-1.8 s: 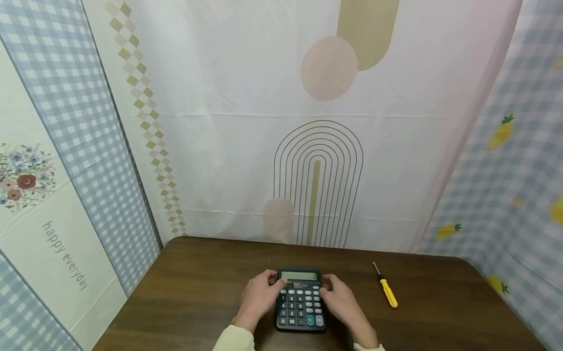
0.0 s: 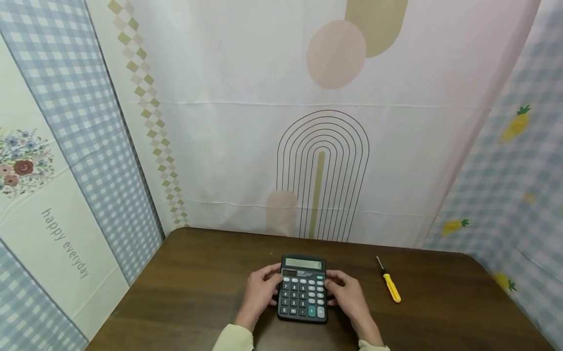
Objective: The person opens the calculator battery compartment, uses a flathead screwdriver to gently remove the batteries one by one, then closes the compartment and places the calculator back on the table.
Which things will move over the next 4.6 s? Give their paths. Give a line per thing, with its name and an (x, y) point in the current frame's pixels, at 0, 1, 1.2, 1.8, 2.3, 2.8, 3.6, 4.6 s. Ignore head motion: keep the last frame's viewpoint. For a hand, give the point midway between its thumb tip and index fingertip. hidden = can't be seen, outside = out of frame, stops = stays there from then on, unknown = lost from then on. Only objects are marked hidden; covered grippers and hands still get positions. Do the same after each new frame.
black calculator: (303, 288) (305, 278) (306, 275) (306, 275) (306, 274) (306, 272) (307, 273) (307, 281)
left hand: (285, 270) (285, 258) (284, 257) (284, 257) (291, 262) (291, 262) (292, 265) (293, 271)
right hand: (327, 276) (334, 264) (334, 262) (332, 260) (326, 265) (327, 260) (326, 264) (326, 270)

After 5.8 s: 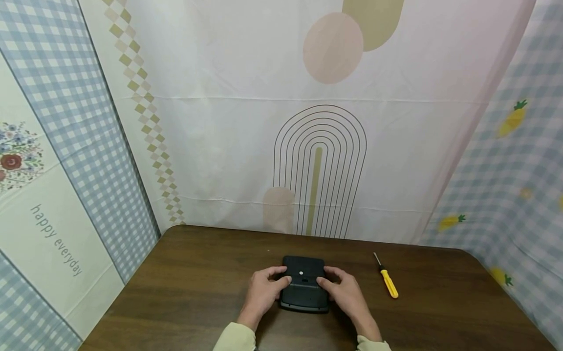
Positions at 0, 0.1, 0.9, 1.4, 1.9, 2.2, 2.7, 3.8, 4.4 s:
right hand: (323, 272) (323, 272) (321, 270) (309, 277) (306, 282) (306, 282) (307, 282) (308, 277) (313, 274)

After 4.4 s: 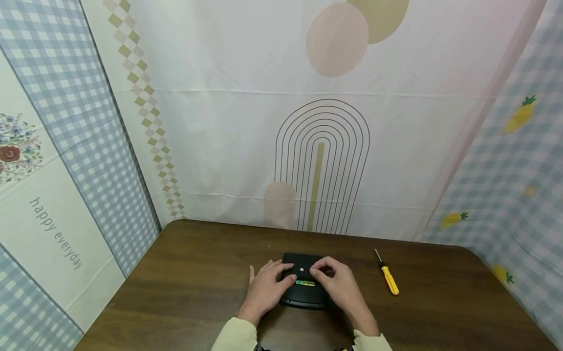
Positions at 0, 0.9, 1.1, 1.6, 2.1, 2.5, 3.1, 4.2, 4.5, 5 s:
black battery cover: (305, 276) (316, 272) (329, 268) (340, 272) (344, 281) stops
right hand: (314, 270) (326, 262) (334, 261) (343, 264) (347, 273) (348, 274) (348, 272) (366, 260) (376, 256) (388, 259)

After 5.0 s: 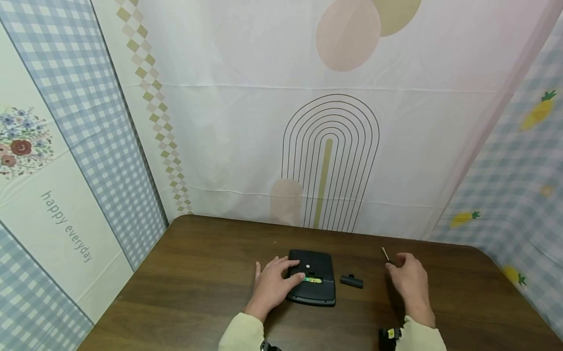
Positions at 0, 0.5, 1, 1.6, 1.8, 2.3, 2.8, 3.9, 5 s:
yellow-handled screwdriver: (388, 258) (392, 268) (391, 269) (389, 268) (389, 266) (391, 260) (388, 254) (390, 256) (383, 252)
right hand: (396, 258) (396, 271) (396, 283) (397, 282) (397, 278) (400, 263) (400, 251) (396, 243) (393, 235)

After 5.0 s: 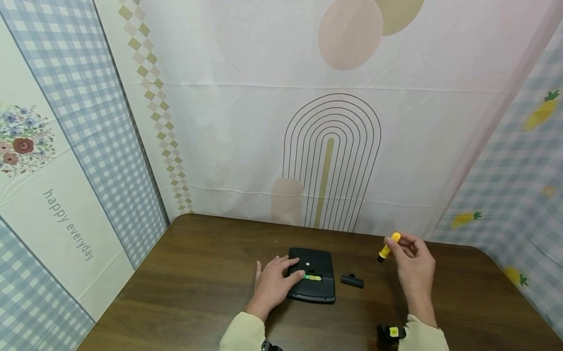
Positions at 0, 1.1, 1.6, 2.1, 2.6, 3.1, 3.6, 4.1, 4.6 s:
yellow-handled screwdriver: (384, 253) (355, 249) (339, 252) (335, 254) (339, 256) (344, 257) (347, 260) stops
right hand: (394, 235) (365, 232) (347, 237) (342, 241) (348, 246) (355, 247) (361, 249) stops

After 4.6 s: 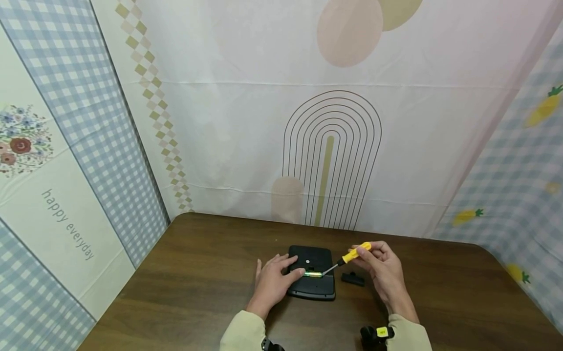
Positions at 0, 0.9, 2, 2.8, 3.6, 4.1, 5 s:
yellow-handled screwdriver: (349, 257) (353, 255) (379, 248) (390, 250) (390, 257) (390, 264) (389, 266)
right hand: (363, 246) (368, 245) (393, 240) (403, 243) (401, 260) (398, 267) (394, 270)

